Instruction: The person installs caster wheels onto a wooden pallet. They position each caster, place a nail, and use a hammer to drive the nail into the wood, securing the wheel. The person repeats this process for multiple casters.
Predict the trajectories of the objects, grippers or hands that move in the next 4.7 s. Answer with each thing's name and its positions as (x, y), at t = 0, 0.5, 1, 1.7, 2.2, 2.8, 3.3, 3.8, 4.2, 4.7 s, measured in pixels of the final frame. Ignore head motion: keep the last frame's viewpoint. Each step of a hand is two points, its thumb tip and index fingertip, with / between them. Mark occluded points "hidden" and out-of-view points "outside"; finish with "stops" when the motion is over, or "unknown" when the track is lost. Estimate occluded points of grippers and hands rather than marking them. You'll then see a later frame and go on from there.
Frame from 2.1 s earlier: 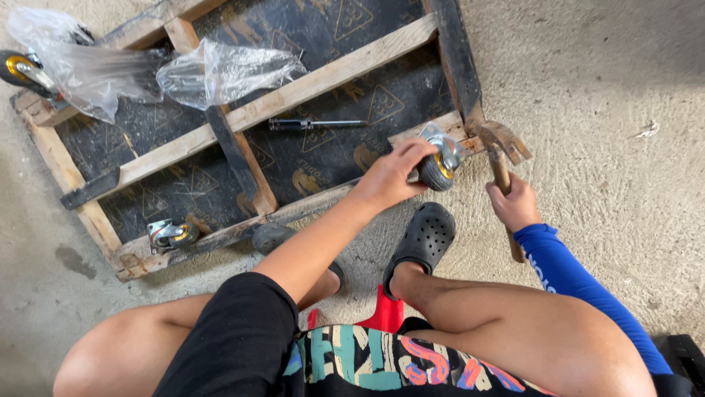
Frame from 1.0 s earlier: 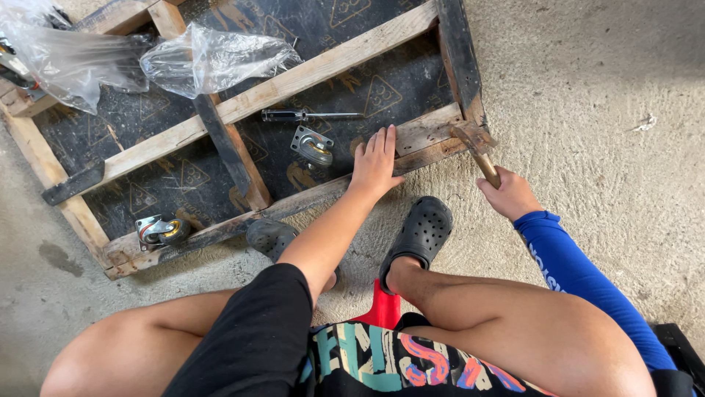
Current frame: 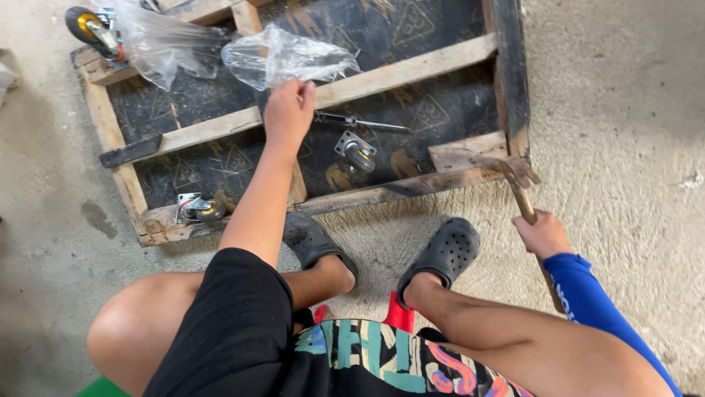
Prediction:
claw hammer with wooden handle: (523, 202) (530, 203) (528, 209) (523, 201) (515, 195) (512, 199) (512, 200) (513, 201) (511, 200) (494, 206)
swivel caster wheel: (356, 153) (356, 153) (356, 153) (358, 152) (458, 180) (474, 164) (475, 178) stops
left hand: (306, 85)/(303, 89) (357, 50)/(356, 45) (369, 39)/(367, 33) (378, 173)/(343, 149) (444, 201)/(439, 154) (458, 191)/(451, 147) (457, 203)/(450, 160) (461, 207)/(455, 161) (451, 206)/(453, 160) (442, 211)/(445, 155)
right hand: (517, 218)/(524, 230) (521, 222)/(532, 238) (518, 228)/(529, 244) (513, 217)/(523, 232) (507, 216)/(515, 229) (506, 218)/(512, 231) (506, 219)/(512, 231) (508, 220)/(513, 230) (507, 221)/(510, 231) (503, 228)/(508, 228)

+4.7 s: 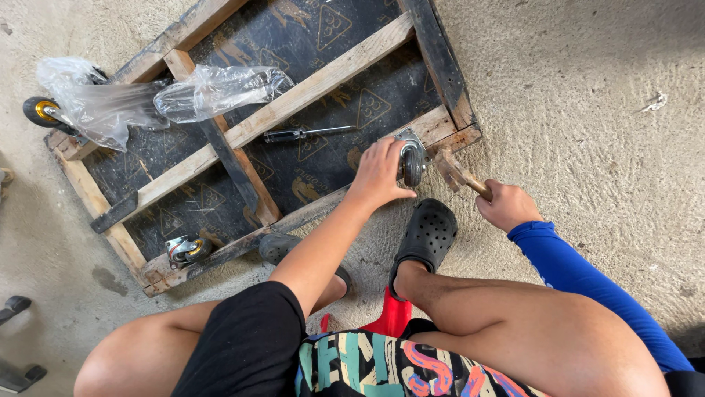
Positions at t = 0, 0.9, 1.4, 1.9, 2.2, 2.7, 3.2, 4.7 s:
claw hammer with wooden handle: (467, 179) (476, 183) (475, 182) (478, 174) (479, 174) (481, 176) (481, 177) (471, 195)
left hand: (413, 197)/(400, 142) (401, 180)/(396, 137) (400, 180)/(394, 136) (399, 183)/(389, 141) (385, 182)/(382, 170) (434, 164)/(433, 160) (422, 157)/(427, 161) (423, 159)/(427, 163)
right hand: (481, 198)/(487, 196) (481, 201)/(486, 200) (482, 202)/(486, 203) (483, 197)/(490, 201) (483, 196)/(489, 202) (478, 196)/(483, 200) (479, 198)/(484, 201) (475, 215)/(480, 219)

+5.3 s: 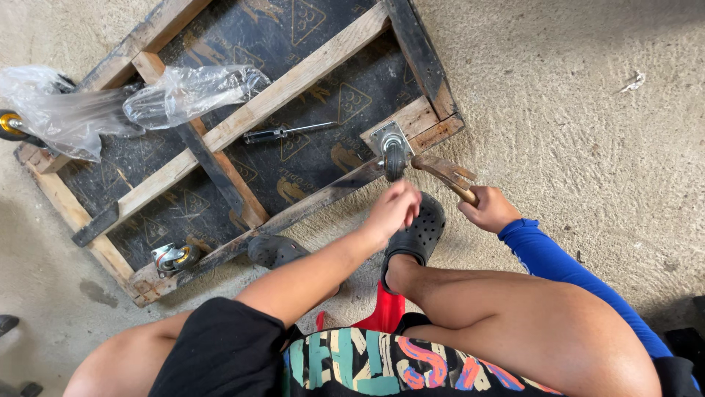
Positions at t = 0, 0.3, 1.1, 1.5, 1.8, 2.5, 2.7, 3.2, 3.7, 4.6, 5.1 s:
claw hammer with wooden handle: (456, 184) (460, 185) (479, 176) (482, 175) (481, 175) (483, 178) (482, 180) (482, 178) (480, 179) (464, 185) (449, 197)
small dark nail: hidden hidden (404, 185) (404, 185) (404, 185) (411, 183) (412, 183) (417, 182) (410, 173) (413, 162) (414, 160)
left hand: (414, 198)/(416, 200) (406, 181)/(414, 180) (370, 171)/(378, 174) (364, 160)/(369, 162) (364, 151)/(369, 152) (407, 189)/(409, 179) (410, 187)/(408, 180) (418, 183)/(419, 176) (409, 174)/(411, 169) (412, 166)/(412, 161) (413, 164)/(414, 160)
right hand: (462, 206)/(469, 208) (468, 207)/(473, 208) (484, 199)/(488, 196) (485, 197)/(490, 196) (485, 197)/(489, 195) (485, 201)/(493, 203) (484, 202)/(492, 206) (481, 200)/(488, 203) (480, 200)/(487, 202) (470, 206)/(476, 209) (461, 210)/(463, 205)

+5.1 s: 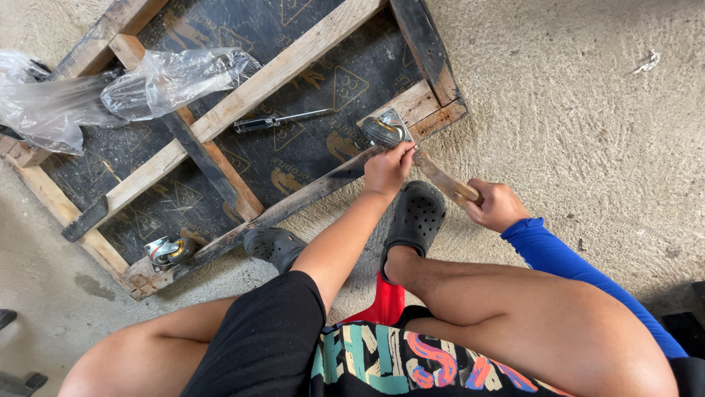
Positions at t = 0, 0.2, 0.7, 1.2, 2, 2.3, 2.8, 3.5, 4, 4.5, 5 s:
claw hammer with wooden handle: (449, 185) (449, 176) (448, 174) (489, 160) (489, 160) (489, 161) (487, 162) (497, 74) (505, 90) (513, 105) (459, 149)
swivel caster wheel: (384, 130) (384, 130) (384, 130) (389, 132) (388, 127) (398, 131) (307, 128) (297, 142) stops
small dark nail: (413, 147) (413, 144) (412, 143) hidden hidden hidden (408, 119) (408, 119) (408, 119) (408, 119) (396, 108)
left hand: (412, 152)/(414, 147) (410, 151)/(412, 145) (410, 150)/(413, 143) (401, 162)/(371, 121) (405, 142)/(378, 108) (415, 148)/(389, 107) (322, 138)/(292, 108) (177, 200)/(136, 158) (307, 78)/(317, 67) (396, 118)/(403, 114) (422, 115)/(422, 108)
right hand: (462, 199)/(464, 193) (464, 197)/(467, 190) (465, 196)/(467, 191) (482, 181)/(484, 186) (481, 178)/(482, 182) (482, 179)/(483, 184) (481, 180)/(483, 184) (489, 119)/(499, 118) (691, 232)/outside (495, 134)/(507, 145) (446, 160)/(451, 170)

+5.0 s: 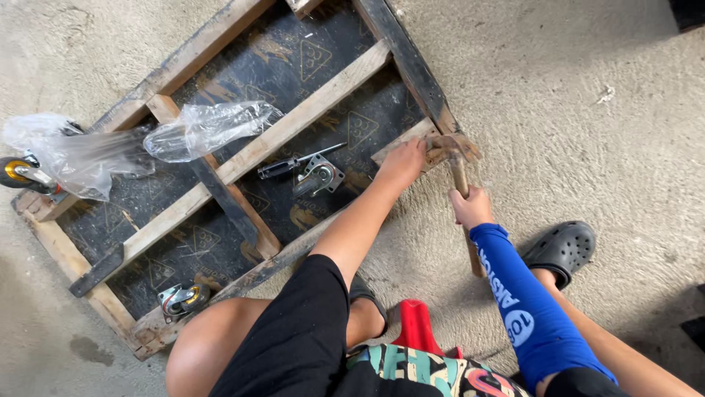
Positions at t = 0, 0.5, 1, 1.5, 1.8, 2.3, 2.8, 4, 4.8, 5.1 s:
claw hammer with wooden handle: (460, 179) (464, 178) (465, 177) (445, 180) (432, 186) (437, 184) (451, 173) (553, 170) (439, 189) (497, 159)
small dark nail: (405, 143) (393, 135) (395, 138) (402, 145) (404, 144) (403, 145) hidden hidden hidden hidden
left hand: (424, 150)/(423, 145) (396, 136)/(394, 129) (397, 141)/(396, 136) (405, 146)/(404, 141) (406, 145)/(402, 143) (409, 143)/(406, 139) (388, 193)/(368, 164) (375, 201)/(355, 176) stops
right hand: (450, 188)/(455, 198) (454, 189)/(459, 202) (455, 189)/(460, 202) (432, 195)/(435, 202) (421, 194)/(426, 200) (425, 198)/(431, 202) (437, 191)/(441, 191) (470, 189)/(472, 192) (415, 212)/(416, 218) (458, 192)/(458, 192)

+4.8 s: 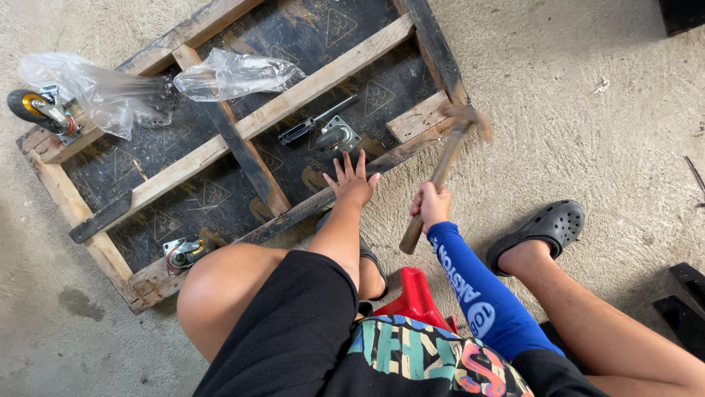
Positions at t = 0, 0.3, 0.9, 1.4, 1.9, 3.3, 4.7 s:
claw hammer with wooden handle: (446, 163) (504, 133) (513, 155) (482, 176) (485, 163) (441, 189) (463, 166)
right hand: (421, 184)/(421, 189) (465, 164)/(465, 164) (461, 175)/(464, 174) (464, 203)/(463, 203) (458, 194)/(456, 193) (427, 208)/(427, 216) (438, 190)/(437, 194)

